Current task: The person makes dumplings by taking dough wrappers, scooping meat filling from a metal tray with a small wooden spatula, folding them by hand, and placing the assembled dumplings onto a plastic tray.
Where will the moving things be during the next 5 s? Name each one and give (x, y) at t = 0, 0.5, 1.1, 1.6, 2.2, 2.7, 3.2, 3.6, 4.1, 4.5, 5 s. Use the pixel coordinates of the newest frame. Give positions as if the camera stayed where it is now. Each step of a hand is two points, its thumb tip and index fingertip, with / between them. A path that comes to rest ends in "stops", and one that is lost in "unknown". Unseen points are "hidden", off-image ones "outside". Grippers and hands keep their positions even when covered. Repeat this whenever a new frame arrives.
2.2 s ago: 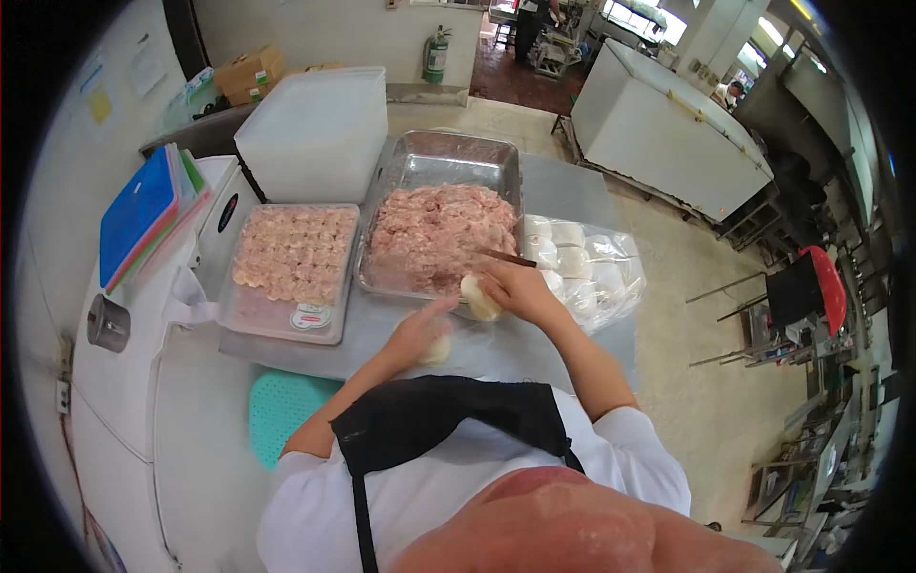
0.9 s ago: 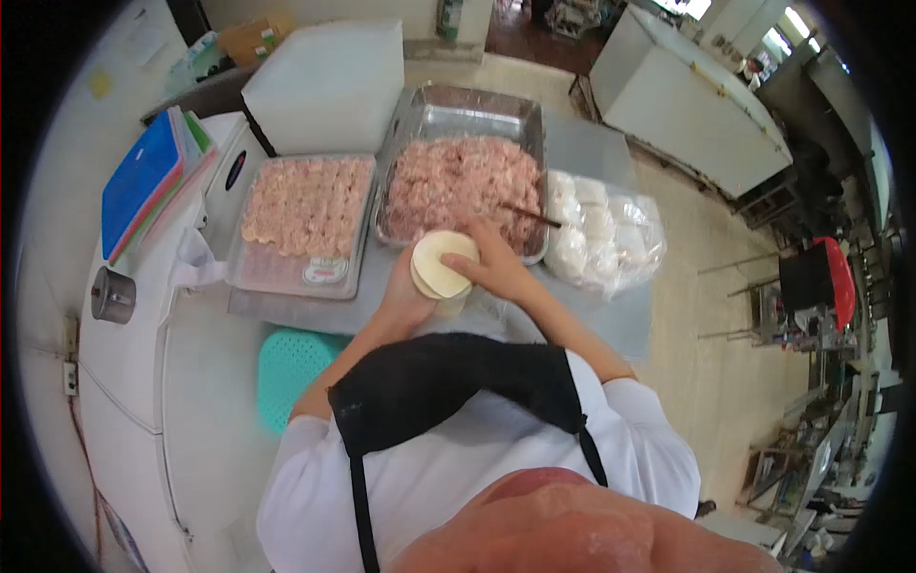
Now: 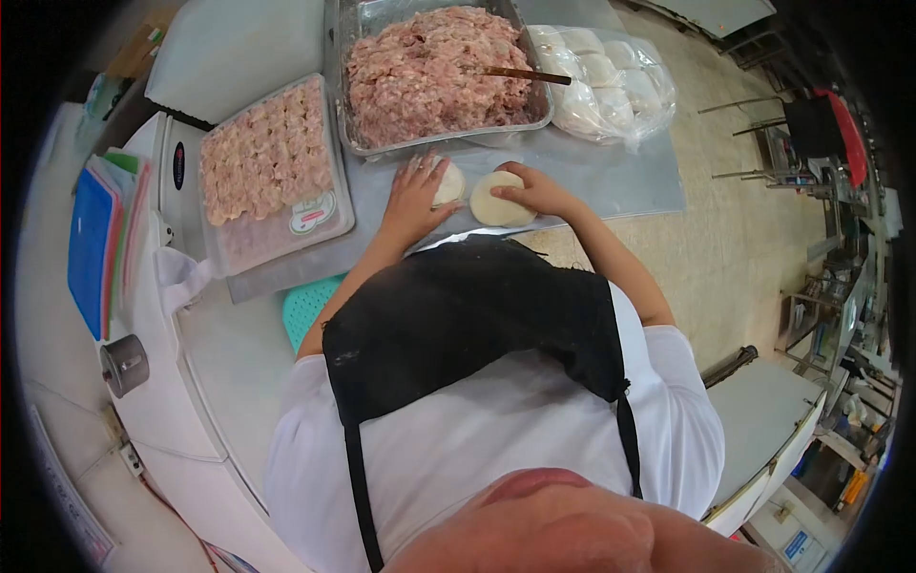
small wooden spatula: (525, 74) (525, 74) (525, 74) (525, 74) (525, 74) (525, 74) (525, 74) (498, 88) (466, 120) hidden hidden
stack of round dough wrappers: (501, 199) (486, 189) (439, 196) (439, 196) (439, 196) (439, 196) (439, 196) hidden hidden hidden hidden
stack of round dough wrappers: (445, 182) (387, 176) (416, 126) (435, 128) (409, 193) (444, 137) (450, 176) stops
left hand: (460, 204)/(451, 159) (379, 176)/(373, 162) (405, 144)/(403, 118) (411, 130)/(415, 110) (353, 127)/(443, 102) (343, 139)/(420, 118) (405, 168)/(419, 156) (471, 177)/(461, 156) (442, 184)/(435, 181) (437, 180)/(436, 175) (448, 192)/(444, 179)
right hand: (495, 192)/(495, 177) (477, 183)/(472, 157) (426, 122)/(417, 103) (437, 123)/(426, 104) (423, 178)/(397, 156) (445, 142)/(428, 120) (470, 108)/(461, 91) (517, 95)/(519, 95) (489, 126)/(492, 123) (468, 128)/(474, 127) (445, 134)/(451, 131)

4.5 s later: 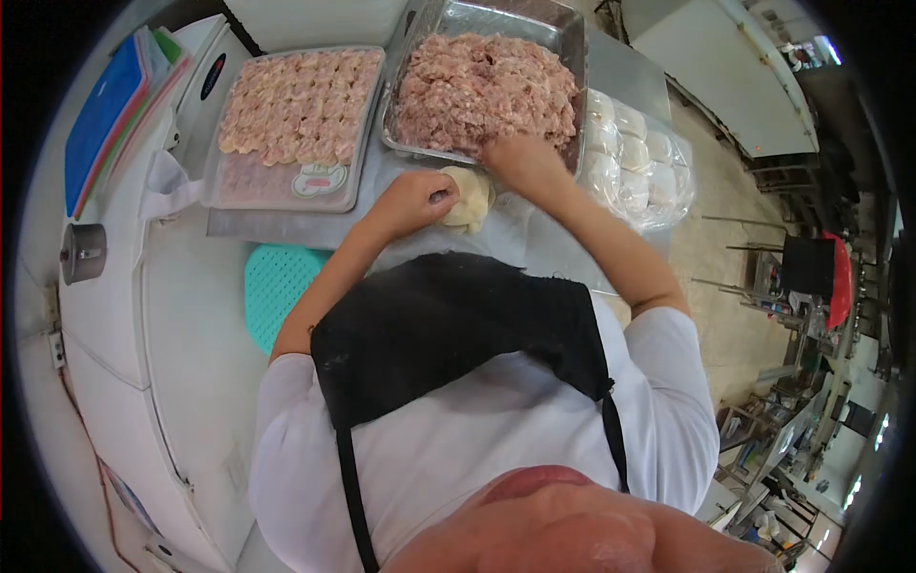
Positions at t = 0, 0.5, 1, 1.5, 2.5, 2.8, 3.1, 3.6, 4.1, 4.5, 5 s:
small wooden spatula: hidden hidden hidden hidden (481, 143) (461, 124) (484, 121) (577, 135) (600, 144) (602, 161) (574, 146)
dumpling wrapper with meat filling: hidden hidden hidden hidden (368, 98) (394, 107) (425, 105) (504, 103) (515, 121) (523, 129) (476, 122)
left hand: (452, 199)/(452, 194) (457, 213)/(458, 200) (452, 217)/(456, 204) (444, 198)/(446, 192) (320, 90)/(364, 73) (350, 93)/(392, 81) (371, 76)/(428, 70) (521, 119)/(507, 47) (542, 137)/(546, 105) (553, 167)/(550, 128) (497, 139)/(471, 101)
right hand: (500, 162)/(505, 163) (477, 158)/(482, 157) (457, 153)/(466, 153) (461, 154)/(475, 158) (510, 151)/(531, 159) (499, 141)/(502, 149) (538, 147)/(541, 137) (594, 146)/(579, 146) (611, 149)/(602, 137) (602, 167)/(588, 155) (590, 141)/(584, 134)

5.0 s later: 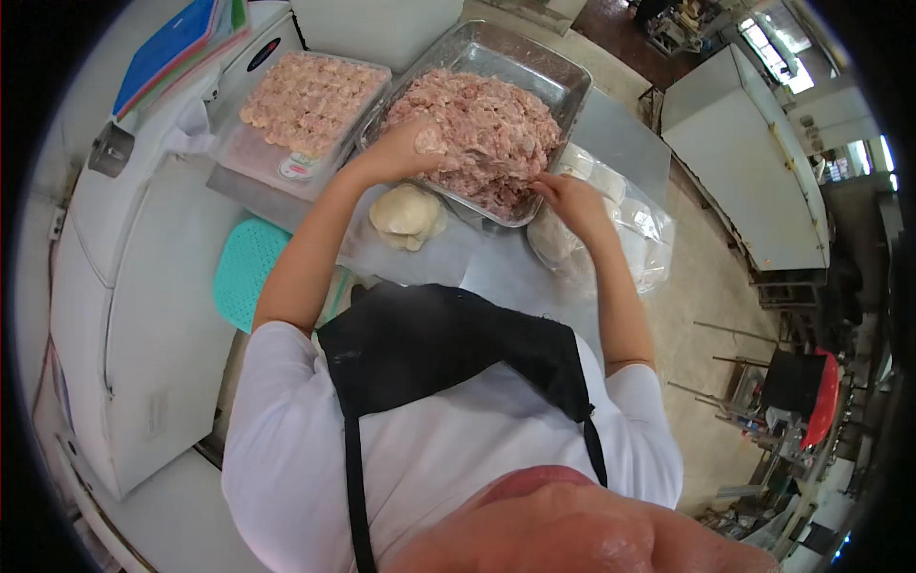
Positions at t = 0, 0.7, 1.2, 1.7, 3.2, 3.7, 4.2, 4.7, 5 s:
small wooden spatula: (501, 170) (438, 142) (363, 141) (402, 151) hidden (427, 157) (411, 147) (442, 144) (440, 128)
dumpling wrapper with meat filling: (429, 142) (378, 130) (256, 129) (261, 132) hidden hidden hidden hidden hidden
dumpling wrapper with meat filling: hidden hidden hidden hidden (384, 189) (370, 192) (335, 154) (395, 108) (383, 103)
left hand: (442, 160)/(432, 124) (384, 162)/(391, 134) (257, 144)/(259, 116) (261, 142)/(259, 105) (377, 181)/(384, 181) (376, 178)/(388, 177) (345, 144)/(363, 142) (378, 80)/(424, 85) (368, 68)/(420, 78)
right hand: (539, 181)/(539, 176) (482, 164)/(488, 149) (376, 166)/(387, 159) (398, 202)/(401, 199) (444, 181)/(459, 187) (435, 172)/(449, 178) (427, 154)/(437, 168) (468, 175)/(478, 167) (470, 158)/(477, 146)

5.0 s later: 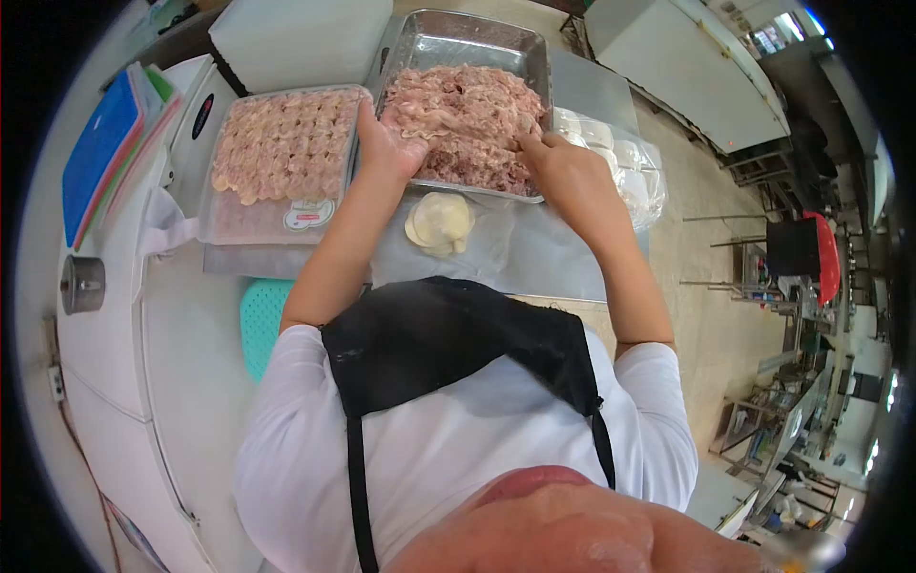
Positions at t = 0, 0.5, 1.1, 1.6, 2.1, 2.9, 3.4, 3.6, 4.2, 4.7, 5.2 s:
small wooden spatula: (479, 138) (527, 143) (529, 137) (530, 141) (433, 163) (408, 157) (467, 170) (478, 172) (455, 174) (458, 175) (423, 167)
dumpling wrapper with meat filling: (411, 126) (490, 131) (488, 132) (483, 161) (354, 182) (205, 207) (223, 197) (223, 205) hidden hidden hidden
dumpling wrapper with meat filling: hidden hidden hidden hidden hidden hidden hidden hidden (438, 214) (358, 180) (317, 152)
left hand: (364, 92)/(419, 88) (490, 136)/(481, 86) (488, 147)/(469, 118) (481, 172)/(477, 138) (392, 190)/(381, 159) (220, 211)/(206, 184) (239, 203)/(227, 168) (306, 192)/(303, 159) (436, 222)/(436, 217) (347, 173)/(345, 161) (299, 152)/(306, 140)
right hand: (521, 160)/(519, 147) (568, 158)/(558, 144) (569, 151)/(559, 137) (592, 154)/(580, 151) (488, 179)/(486, 159) (433, 192)/(432, 185) (504, 175)/(519, 176) (495, 168)/(503, 170) (479, 177)/(483, 183) (479, 173)/(487, 178) (440, 171)/(452, 175)

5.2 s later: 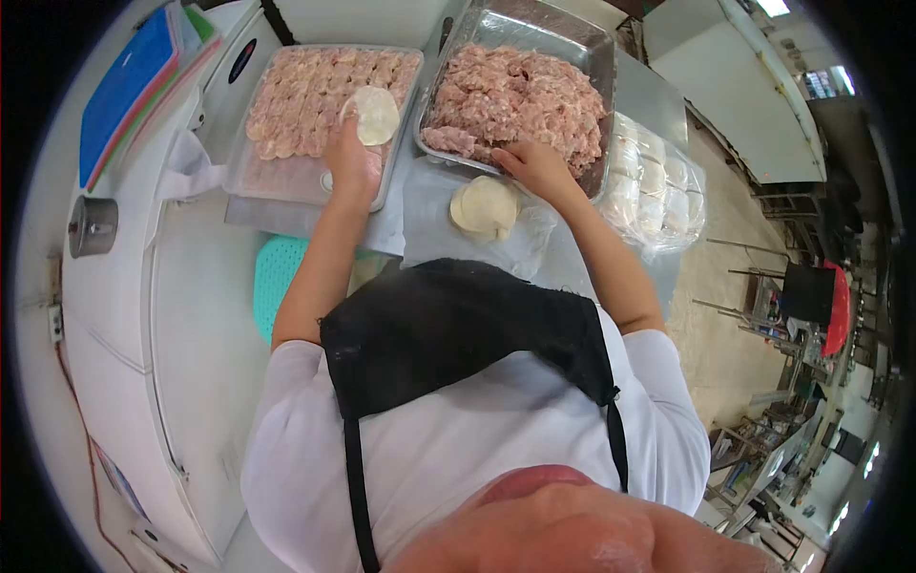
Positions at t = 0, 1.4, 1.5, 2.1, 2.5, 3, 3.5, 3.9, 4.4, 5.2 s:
small wooden spatula: (479, 149) (604, 148) (595, 149) (572, 136) (549, 162) (418, 164) (450, 157) (470, 162) (571, 188) (582, 182)
dumpling wrapper with meat filling: (371, 115) (552, 118) (551, 131) (506, 121) (512, 147) (366, 156) (240, 158) (248, 150) hidden hidden
left hand: (352, 112)/(360, 100) (568, 132)/(567, 91) (571, 158)/(581, 121) (526, 140)/(507, 114) (532, 176)/(537, 142) (401, 191)/(397, 142) (246, 171)/(233, 148) (241, 153)/(245, 127) (259, 149)/(256, 134) (500, 218)/(497, 203)
right hand: (497, 157)/(507, 162) (636, 170)/(617, 163) (634, 180)/(617, 167) (609, 159)/(604, 145) (606, 191)/(598, 173) (486, 191)/(484, 168) (475, 198)/(477, 185) (492, 206)/(493, 192) (606, 191)/(620, 190) (608, 185)/(607, 186)

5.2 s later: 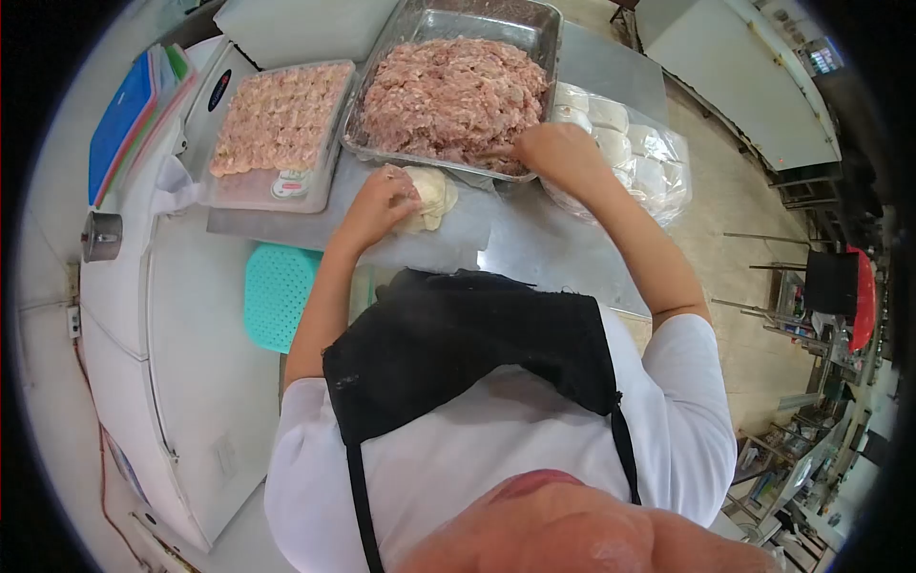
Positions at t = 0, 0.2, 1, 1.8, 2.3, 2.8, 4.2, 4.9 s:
small wooden spatula: (498, 153) (448, 146) (463, 152) (453, 134) (446, 78) (447, 85) (519, 85) (364, 141)
dumpling wrapper with meat filling: hidden hidden (384, 149) (408, 99) (427, 66) (397, 70) (434, 87) (324, 139)
left hand: (416, 203)/(413, 189) (411, 198)/(407, 189) (371, 144)/(379, 132) (405, 185)/(414, 170) (367, 47)/(414, 44) (339, 48)/(400, 42) (458, 107)/(452, 60) (354, 164)/(350, 120)
right hand: (528, 152)/(530, 154) (479, 152)/(486, 151) (485, 162)/(496, 169) (480, 133)/(484, 149) (456, 102)/(464, 81) (498, 117)/(490, 96) (567, 118)/(557, 111) (423, 164)/(429, 141)

